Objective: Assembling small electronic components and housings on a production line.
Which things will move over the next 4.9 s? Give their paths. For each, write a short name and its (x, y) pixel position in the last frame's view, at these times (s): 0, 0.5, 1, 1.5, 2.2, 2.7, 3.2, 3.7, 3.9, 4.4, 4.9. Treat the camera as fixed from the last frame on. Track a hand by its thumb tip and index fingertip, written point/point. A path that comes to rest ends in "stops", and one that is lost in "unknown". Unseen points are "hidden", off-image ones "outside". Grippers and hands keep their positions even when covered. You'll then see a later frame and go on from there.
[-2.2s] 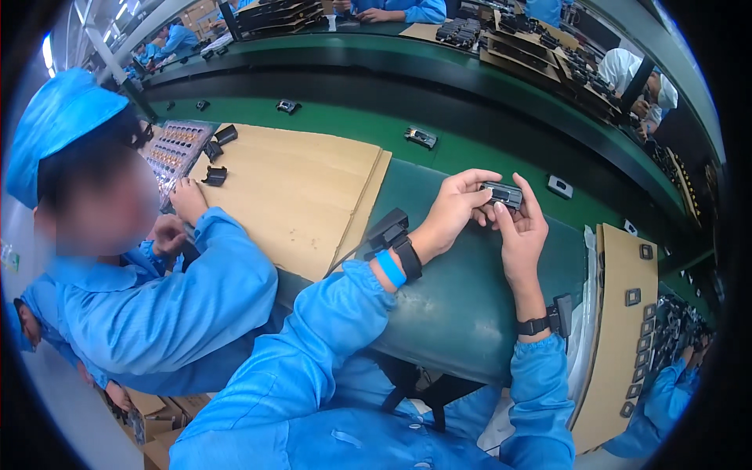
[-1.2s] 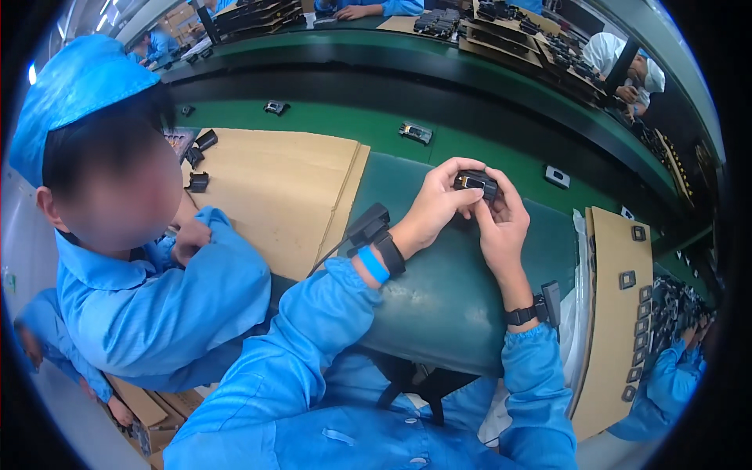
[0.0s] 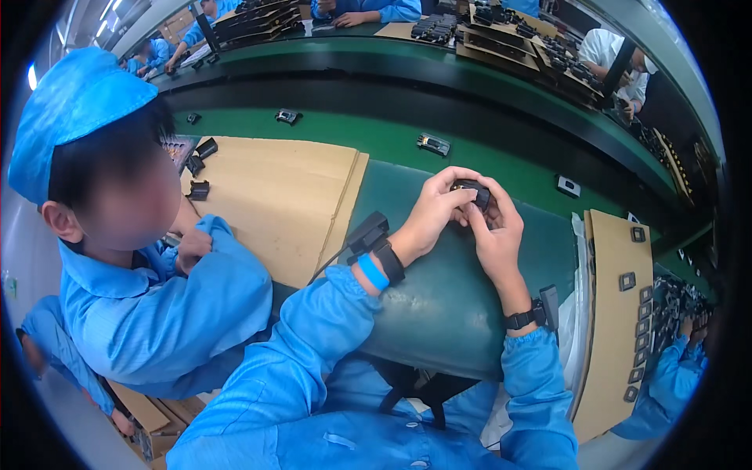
black electronic housing: (471, 194) (449, 182) (453, 177) (475, 182) (463, 200) (458, 227) stops
black electronic housing: (434, 145) (434, 145) (434, 145) (434, 145) (497, 123) (529, 200) (547, 224) (517, 226) (500, 218) (494, 217) (545, 228)
left hand: (472, 191)/(480, 180) (435, 188)/(439, 172) (440, 191)/(443, 170) (452, 199)/(465, 170) (457, 200)/(467, 185) (459, 204)/(438, 199) (356, 284)/(355, 271) (358, 288)/(354, 262) (358, 287)/(353, 255) (470, 286)/(470, 264) (499, 199)/(495, 177)
right hand: (470, 205)/(479, 177) (474, 171)/(465, 151) (462, 169)/(466, 147) (462, 167)/(474, 149) (496, 138)/(500, 137) (512, 206)/(519, 195) (504, 205)/(511, 194) (506, 206)/(513, 196) (503, 206)/(511, 194) (502, 211)/(511, 196) (503, 215)/(512, 183)

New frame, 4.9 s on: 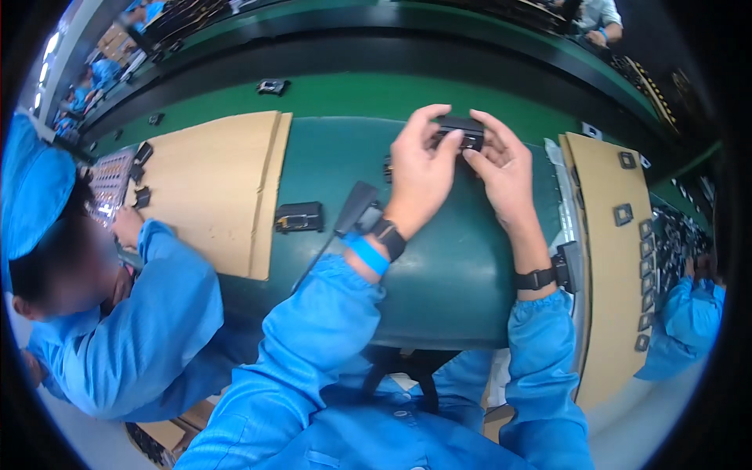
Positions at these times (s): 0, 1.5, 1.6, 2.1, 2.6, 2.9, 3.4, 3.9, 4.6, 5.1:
black electronic housing: (459, 133) (470, 139) (467, 142) (465, 134) (464, 122) (472, 132) (466, 127) (482, 134) (492, 86) (489, 94)
gray cover with window: (623, 214) (623, 213) (617, 211) (581, 200) (475, 133) (470, 136) (464, 130) (484, 135) (492, 85) (489, 92)
left hand: (457, 133)/(449, 108) (477, 137)/(469, 118) (479, 141)/(470, 121) (476, 130)/(466, 110) (441, 116)/(451, 111) (470, 136)/(475, 119) (461, 130)/(462, 111) (480, 135)/(482, 120) (395, 95)/(399, 96) (399, 132)/(383, 137)
right hand: (467, 151)/(472, 112) (614, 200)/(629, 192) (603, 205)/(621, 199) (587, 213)/(592, 193) (502, 128)/(485, 119) (496, 131)/(485, 126) (487, 135)/(483, 127) (502, 140)/(497, 134) (500, 84)/(498, 96) (428, 183)/(435, 150)

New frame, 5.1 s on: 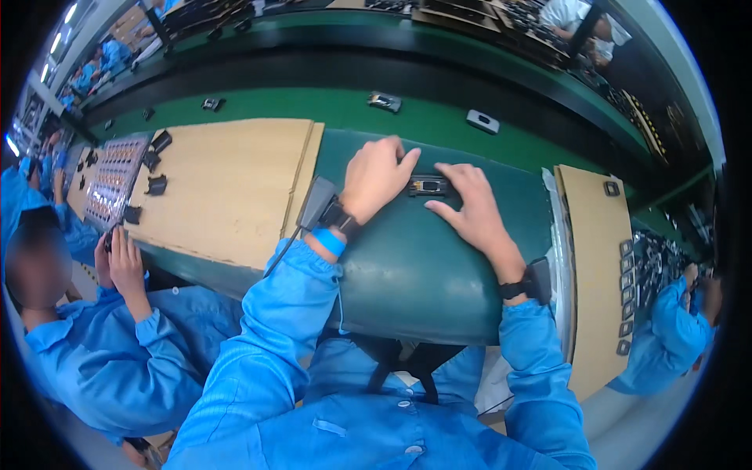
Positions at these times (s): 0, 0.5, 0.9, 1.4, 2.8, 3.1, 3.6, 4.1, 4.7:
black electronic housing: (428, 186) (472, 172) (470, 174) (462, 180) (481, 168) (480, 168) (481, 165) (480, 160) (471, 166)
gray cover with window: (611, 188) (611, 188) (611, 188) (575, 186) (467, 170) (467, 170) (468, 168) (470, 166) (463, 171)
left hand: (414, 153)/(398, 156) (437, 171)/(437, 154) (432, 167)/(431, 155) (441, 174)/(439, 163) (437, 163)/(442, 149) (438, 164)/(444, 151) (438, 165)/(444, 150) (445, 172)/(448, 145) (435, 163)/(438, 145)
right hand: (435, 199)/(443, 171) (450, 184)/(453, 168) (582, 175)/(597, 166) (558, 202)/(567, 193) (455, 188)/(464, 161) (455, 189)/(462, 161) (464, 175)/(463, 152) (467, 176)/(471, 152) (460, 178)/(461, 153)

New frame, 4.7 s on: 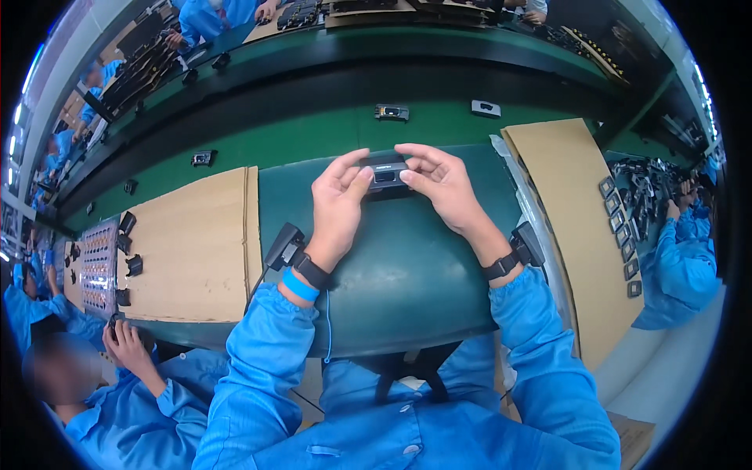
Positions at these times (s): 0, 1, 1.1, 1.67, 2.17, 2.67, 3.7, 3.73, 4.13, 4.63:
black electronic housing: (387, 173) (406, 117) (424, 89) (435, 91) (456, 91) stops
black electronic housing: (392, 112) (392, 112) (392, 112) (392, 112) (390, 123) (371, 177) (326, 179) (327, 179) (351, 181) (356, 177)
gray cover with window: (388, 176) (407, 116) (424, 88) (435, 90) (456, 90) stops
left hand: (371, 170)/(371, 150) (364, 161)/(361, 150) (366, 163)/(367, 155) (362, 162)/(369, 159) (376, 165)/(355, 146) (371, 169)/(367, 156) (387, 171)/(378, 154) (387, 170)/(378, 153) (388, 179)/(381, 163) (386, 173)/(378, 161)
right hand: (402, 176)/(397, 150) (429, 118)/(427, 102) (438, 95)/(439, 83) (435, 91)/(453, 79) (398, 138)/(417, 110) (397, 172)/(392, 152) (396, 171)/(392, 153) (396, 170)/(392, 153) (399, 182)/(391, 166) (396, 178)/(389, 162)

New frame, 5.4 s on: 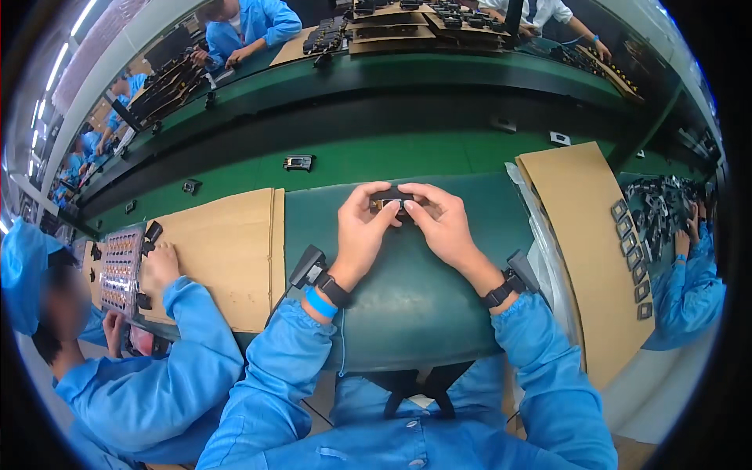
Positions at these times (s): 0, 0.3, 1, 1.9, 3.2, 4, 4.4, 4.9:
black electronic housing: (391, 201) (396, 202) (402, 201) (414, 218) (390, 208) (410, 204) (405, 195) (379, 200)
gray cover with window: (618, 209) (618, 209) (618, 209) (620, 208) (395, 208) (407, 206) (403, 199) (383, 204)
left hand: (395, 203)/(392, 185) (399, 206)/(392, 186) (394, 206)/(392, 187) (402, 211)/(398, 193) (379, 194)/(390, 188) (385, 203)/(392, 190) (389, 205)/(394, 186) (395, 204)/(397, 181)
right hand: (410, 206)/(402, 190) (407, 208)/(399, 191) (405, 207)/(401, 190) (589, 209)/(604, 207) (413, 206)/(410, 191) (411, 222)/(407, 194) (416, 207)/(407, 190) (420, 207)/(420, 179)

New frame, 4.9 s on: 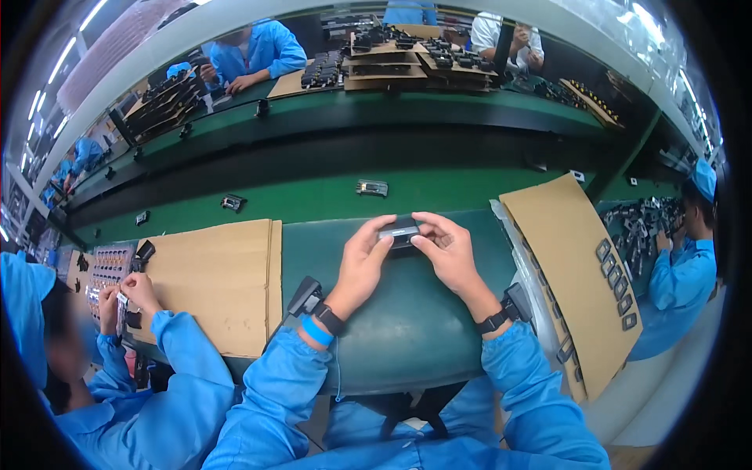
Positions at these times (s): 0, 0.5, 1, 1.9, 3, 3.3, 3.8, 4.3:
black electronic housing: (399, 231) (431, 178) (497, 178) stops
black electronic housing: (372, 187) (372, 187) (382, 190) (385, 239) (390, 234) (394, 233) (401, 231) (411, 240)
gray cover with window: (399, 235) (431, 177) (497, 177) stops
left hand: (391, 237)/(393, 216) (386, 242)/(384, 226) (374, 236)/(373, 220) (381, 238)/(380, 227) (375, 235)/(373, 223) (376, 236)/(374, 223) stops
right hand: (414, 241)/(414, 215) (448, 181)/(454, 163) (396, 199)/(398, 182) (395, 236)/(391, 222) (392, 235)/(386, 222) (390, 235)/(387, 221) (381, 235)/(380, 222) (547, 254)/(551, 240)

